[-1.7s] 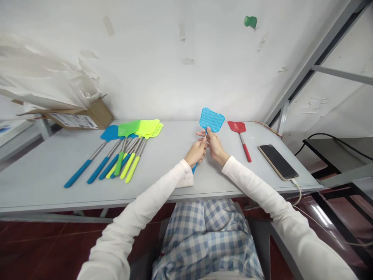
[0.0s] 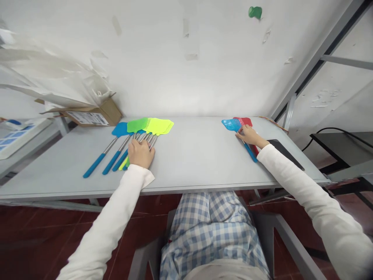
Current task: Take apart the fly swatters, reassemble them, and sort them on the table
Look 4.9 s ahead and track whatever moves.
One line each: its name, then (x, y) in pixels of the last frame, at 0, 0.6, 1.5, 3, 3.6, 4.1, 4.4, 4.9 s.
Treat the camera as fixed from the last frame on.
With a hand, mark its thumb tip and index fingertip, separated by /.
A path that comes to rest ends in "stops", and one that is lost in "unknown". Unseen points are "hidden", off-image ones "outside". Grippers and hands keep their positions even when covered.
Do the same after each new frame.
neon yellow telescopic fly swatter: (153, 142) (200, 133) (214, 131) (219, 126) (216, 124) (212, 127) (215, 129) (226, 119)
left hand: (153, 147)/(148, 146) (195, 141)/(194, 137) (205, 141)/(204, 149) (186, 143)/(181, 148) (200, 139)/(197, 139) (209, 134)/(207, 135) (210, 134)/(210, 134) (203, 140)/(200, 142)
right hand: (237, 134)/(239, 132) (206, 123)/(200, 125) (221, 115)/(221, 116) (263, 102)/(254, 104) (235, 108)/(226, 108) (215, 120)/(206, 121) (214, 120)/(210, 129) (247, 98)/(240, 109)

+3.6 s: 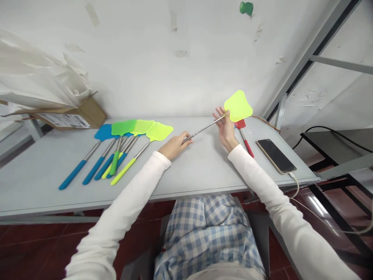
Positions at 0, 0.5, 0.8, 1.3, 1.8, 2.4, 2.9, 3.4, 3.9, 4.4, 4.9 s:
neon yellow telescopic fly swatter: (210, 126) (205, 130) (208, 132) (219, 121) (217, 132) (214, 128) (211, 123) (200, 134) (219, 135) (226, 138) (233, 138)
neon yellow telescopic fly swatter: (142, 150) (142, 150) (142, 150) (142, 150) (142, 150) (142, 150) (142, 150) (142, 150) (143, 151) (153, 149) (181, 132)
left hand: (193, 142)/(190, 141) (202, 136)/(201, 137) (204, 135)/(203, 135) (197, 142)/(193, 145) (188, 150)/(186, 153) (165, 154)/(163, 160) (182, 146)/(180, 151) unknown
right hand: (228, 109)/(219, 108) (208, 122)/(199, 123) (207, 121)/(203, 131) (240, 98)/(233, 110) (243, 105)/(239, 115) (269, 98)/(263, 100) (240, 102)/(229, 100) (198, 128)/(191, 131) (214, 132)/(216, 131) (222, 135)/(224, 133) (223, 137)/(224, 133)

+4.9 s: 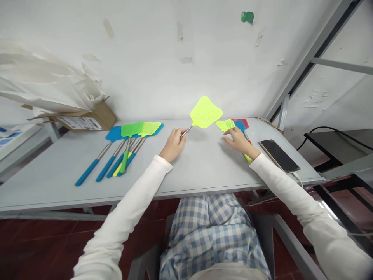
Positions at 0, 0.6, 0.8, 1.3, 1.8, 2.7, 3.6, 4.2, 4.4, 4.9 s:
neon yellow telescopic fly swatter: (186, 131) (192, 136) (191, 137) (196, 134) (202, 131) (211, 131) (204, 132) (206, 133) (216, 132) (222, 122)
left hand: (185, 135)/(187, 132) (189, 141)/(191, 138) (188, 142)/(191, 139) (193, 138)/(196, 135) (200, 134)/(202, 129) (183, 146)/(187, 143) (198, 137)/(201, 140) (205, 136)/(207, 133) (200, 145)/(202, 142) (201, 138)/(202, 135)
right hand: (226, 137)/(226, 133) (232, 136)/(236, 133) (234, 136)/(240, 132) (229, 137)/(234, 130) (208, 120)/(204, 126) (241, 108)/(243, 112) (225, 116)/(211, 112) (213, 120)/(206, 130) (233, 109)/(228, 120) (238, 107)/(231, 118)

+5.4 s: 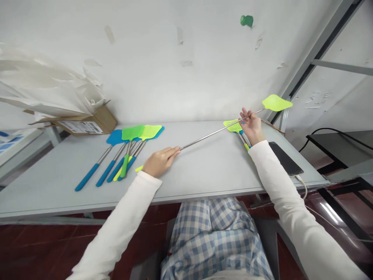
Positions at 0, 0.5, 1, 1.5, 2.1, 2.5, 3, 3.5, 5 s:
neon yellow telescopic fly swatter: (214, 133) (206, 131) (199, 133) (197, 134) (201, 131) (233, 140) stops
neon yellow telescopic fly swatter: (133, 152) (133, 152) (133, 152) (133, 152) (133, 152) (133, 152) (134, 149) (142, 142) (218, 136)
left hand: (177, 153)/(180, 148) (168, 146)/(170, 144) (178, 145)/(180, 144) (194, 137)/(196, 135) (201, 132)/(201, 133) (159, 149)/(154, 144) (139, 147)/(134, 146) (147, 140)/(143, 140) (201, 146)/(199, 152)
right hand: (252, 111)/(249, 112) (258, 111)/(249, 108) (233, 115)/(225, 118) (217, 119)/(214, 115) (207, 149)/(208, 151) (237, 148)/(237, 151) (238, 148)/(239, 144) (235, 148)/(232, 147) (239, 115)/(232, 122)

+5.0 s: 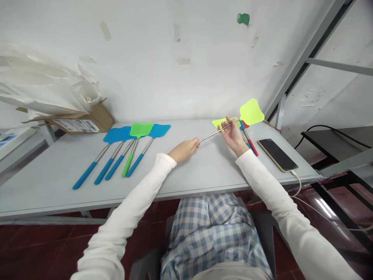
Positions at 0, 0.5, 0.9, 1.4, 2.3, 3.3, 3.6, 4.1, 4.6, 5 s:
neon yellow telescopic fly swatter: (216, 132) (215, 136) (211, 136) (214, 129) (203, 135) (218, 124) (218, 132) (211, 130) (197, 133) (189, 128)
left hand: (199, 143)/(197, 150) (185, 150)/(182, 157) (177, 153)/(175, 160) (199, 143)/(197, 151) (202, 138)/(200, 145) (199, 141)/(196, 148) (182, 154)/(178, 161) (171, 149)/(165, 157) (201, 135)/(196, 144) (193, 126)/(196, 128)
right hand: (236, 113)/(229, 119) (257, 105)/(253, 117) (266, 103)/(257, 105) (231, 110)/(214, 109) (210, 128)/(200, 126) (227, 106)/(225, 119) (254, 102)/(255, 109) (266, 106)/(259, 104) (207, 121)/(195, 130) (195, 141)/(195, 144)

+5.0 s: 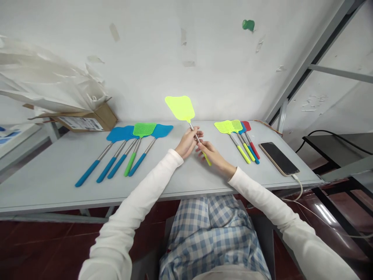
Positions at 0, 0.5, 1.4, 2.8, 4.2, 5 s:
neon yellow telescopic fly swatter: (193, 130) (224, 142) (235, 151) stops
blue telescopic fly swatter: (150, 146) (150, 147) (209, 138) (214, 134) stops
left hand: (196, 128)/(199, 129) (157, 148)/(151, 144) (205, 145)/(205, 141) (205, 144)/(207, 147) (194, 146)/(193, 147) (187, 148)/(184, 150)
right hand: (198, 142)/(198, 145) (228, 147)/(228, 148) (216, 126)/(210, 128) (220, 126)/(213, 132) (227, 115)/(220, 121) (252, 110)/(245, 114)

